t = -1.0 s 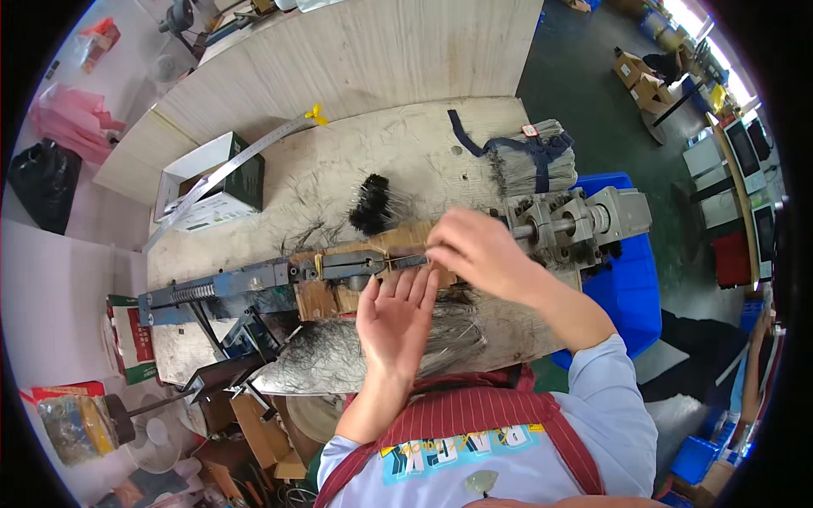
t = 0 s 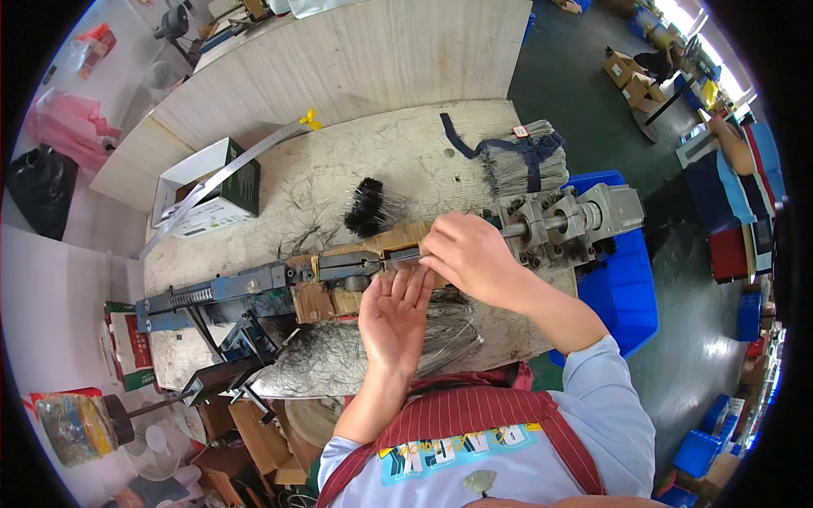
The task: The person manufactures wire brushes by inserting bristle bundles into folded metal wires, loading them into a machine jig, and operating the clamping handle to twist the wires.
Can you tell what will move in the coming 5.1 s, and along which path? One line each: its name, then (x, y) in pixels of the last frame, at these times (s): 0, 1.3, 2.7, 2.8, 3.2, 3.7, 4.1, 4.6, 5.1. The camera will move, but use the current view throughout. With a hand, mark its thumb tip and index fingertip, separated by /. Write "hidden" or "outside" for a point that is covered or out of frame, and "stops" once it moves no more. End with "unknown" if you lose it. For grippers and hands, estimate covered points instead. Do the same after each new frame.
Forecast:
black twisted-wire brush: (405, 255) (413, 252) (381, 227) (365, 220) hidden hidden hidden hidden hidden
small flat metal plate: (408, 264) (460, 303) (407, 228) (383, 221) (459, 312) (475, 270) (442, 226) (406, 244) (374, 261)
cloth-wrapped clamping handle: hidden (397, 301) (338, 314) (347, 315) (372, 312) (372, 312) (372, 312) (372, 312) (335, 309)
folded metal wire: hidden hidden hidden hidden hidden hidden (431, 238) (382, 256) (380, 267)
left hand: (374, 278)/(398, 267) (396, 342)/(404, 327) (313, 332)/(321, 326) (330, 329)/(340, 325) (351, 346)/(352, 337) (416, 285)/(418, 277) (403, 257)/(397, 257) (357, 306)/(351, 298) (352, 318)/(331, 312)
right hand: (430, 259)/(437, 251) (455, 309)/(450, 289) (428, 224)/(430, 223) (409, 215)/(409, 214) (469, 321)/(473, 312) (486, 266)/(487, 260) (459, 237)/(463, 229) (388, 264)/(401, 262) (393, 265)/(396, 263)

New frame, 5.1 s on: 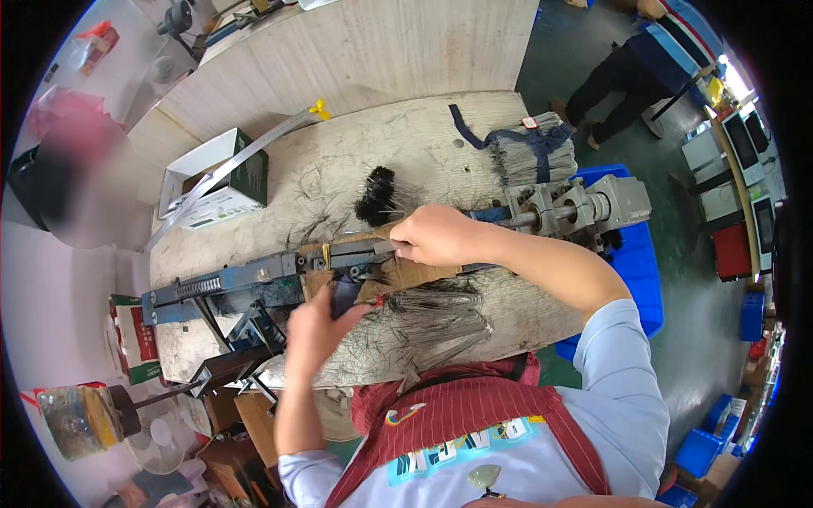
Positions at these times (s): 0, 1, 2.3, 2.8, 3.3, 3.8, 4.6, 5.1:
small flat metal plate: (384, 246) hidden (454, 276) (412, 223) (421, 225) (410, 255) (421, 229) (428, 227)
cloth-wrapped clamping handle: (344, 295) (392, 297) (392, 297) (392, 297) hidden hidden hidden hidden
folded metal wire: (391, 251) (412, 244) stops
bundle of black bristles: hidden hidden (423, 240) (415, 241) (420, 246) (408, 246) stops
left hand: (361, 304)/(340, 298) (345, 334)/(350, 337) (419, 242)/(437, 251) (417, 246)/(437, 255) (398, 246)/(430, 236) (376, 259)/(410, 246) (391, 260)/(415, 240) (389, 262)/(413, 244)
right hand: (403, 251)/(406, 249) (434, 252)/(432, 240) (469, 262)/(464, 244) (430, 235)/(429, 221) (435, 234)/(437, 220) (432, 259)/(435, 248) (445, 232)/(452, 223) (450, 235)/(454, 225)

